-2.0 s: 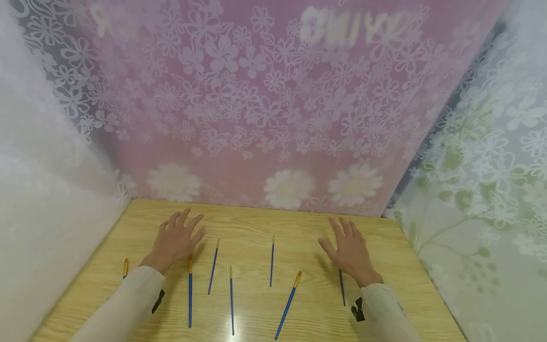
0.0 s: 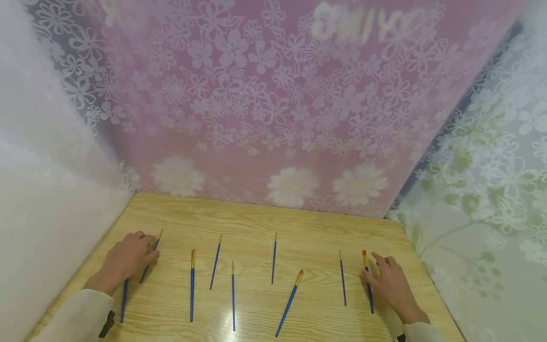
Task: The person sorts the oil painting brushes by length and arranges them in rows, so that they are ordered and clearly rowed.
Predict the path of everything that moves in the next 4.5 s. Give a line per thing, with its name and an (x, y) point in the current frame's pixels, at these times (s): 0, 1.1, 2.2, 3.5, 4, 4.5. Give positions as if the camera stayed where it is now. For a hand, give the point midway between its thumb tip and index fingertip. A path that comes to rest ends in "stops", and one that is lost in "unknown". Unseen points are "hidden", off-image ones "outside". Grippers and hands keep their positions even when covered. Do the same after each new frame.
blue paintbrush with wide flat bristles: (368, 281) (370, 281) (375, 274) (328, 249) (314, 242) (306, 239)
right hand: (370, 261) (371, 271) (375, 270) (331, 242) (317, 235) (309, 233)

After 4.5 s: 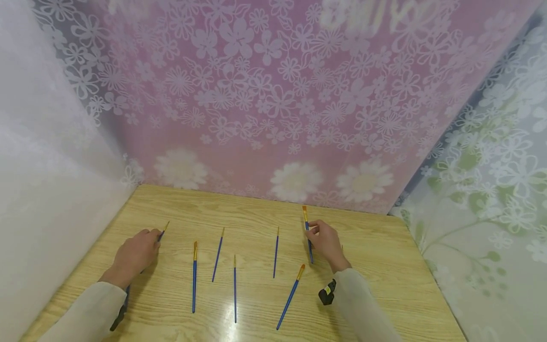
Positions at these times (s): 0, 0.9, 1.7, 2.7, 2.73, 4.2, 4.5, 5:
blue paintbrush with wide flat bristles: (309, 235) (300, 233) (293, 231) stops
right hand: (312, 228) (304, 225) (297, 224) (295, 224) (295, 224) (304, 233) (312, 236) (329, 244)

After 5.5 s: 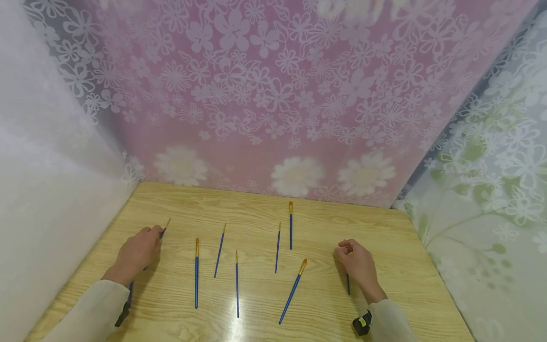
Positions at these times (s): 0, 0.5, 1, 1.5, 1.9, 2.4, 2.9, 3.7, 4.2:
thin blue fine-tip paintbrush: (348, 277) (343, 268) (345, 268) (344, 260) (341, 259) (337, 255) (318, 266) (303, 286) (304, 289)
right hand: (342, 247) (348, 254) (349, 256) (348, 258) (348, 258) (346, 254) (326, 255) (316, 271) (318, 272)

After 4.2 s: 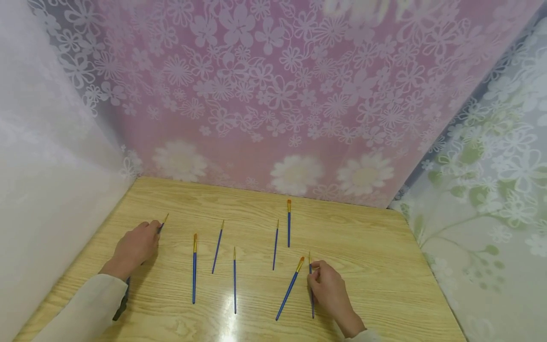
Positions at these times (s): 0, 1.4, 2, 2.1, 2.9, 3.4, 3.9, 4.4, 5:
blue paintbrush with broad rounded bristles: (290, 288) (290, 288) (290, 288) (290, 289) (289, 289) (293, 289) (293, 289) (300, 269) (301, 249)
right hand: (315, 270) (315, 272) (301, 277) (299, 278) (294, 280) (296, 278) (297, 281) (304, 259) (305, 240)

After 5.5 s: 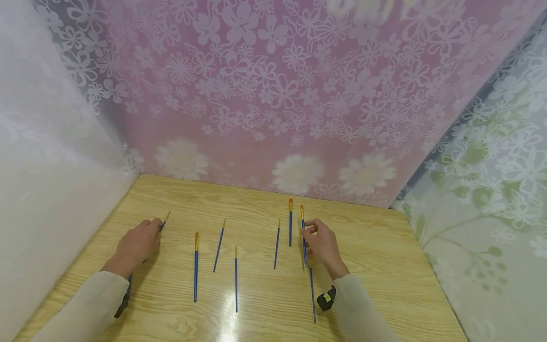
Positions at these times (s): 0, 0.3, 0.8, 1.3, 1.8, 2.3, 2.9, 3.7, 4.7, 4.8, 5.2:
blue paintbrush with broad rounded bristles: (304, 236) (304, 231) (303, 226) (301, 224) stops
right hand: (308, 227) (308, 223) (307, 220) (305, 217) (305, 217) (304, 217) (305, 218) (288, 231) (279, 239) stops

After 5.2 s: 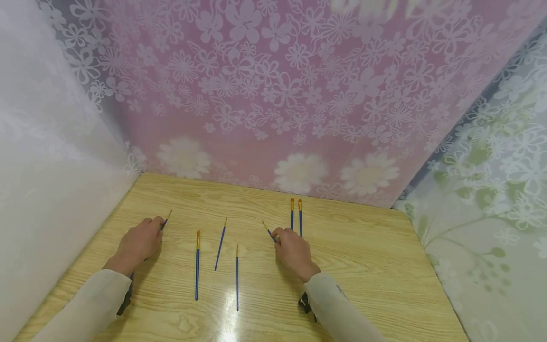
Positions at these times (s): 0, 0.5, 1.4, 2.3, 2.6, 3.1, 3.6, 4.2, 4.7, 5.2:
thin blue fine-tip paintbrush: (277, 242) (276, 243) (283, 245) (295, 271) (299, 277) (303, 283) (305, 285) stops
right hand: (280, 240) (282, 242) (287, 242) (300, 262) (301, 269) (306, 279) (306, 282) (307, 283) (307, 281) (296, 273)

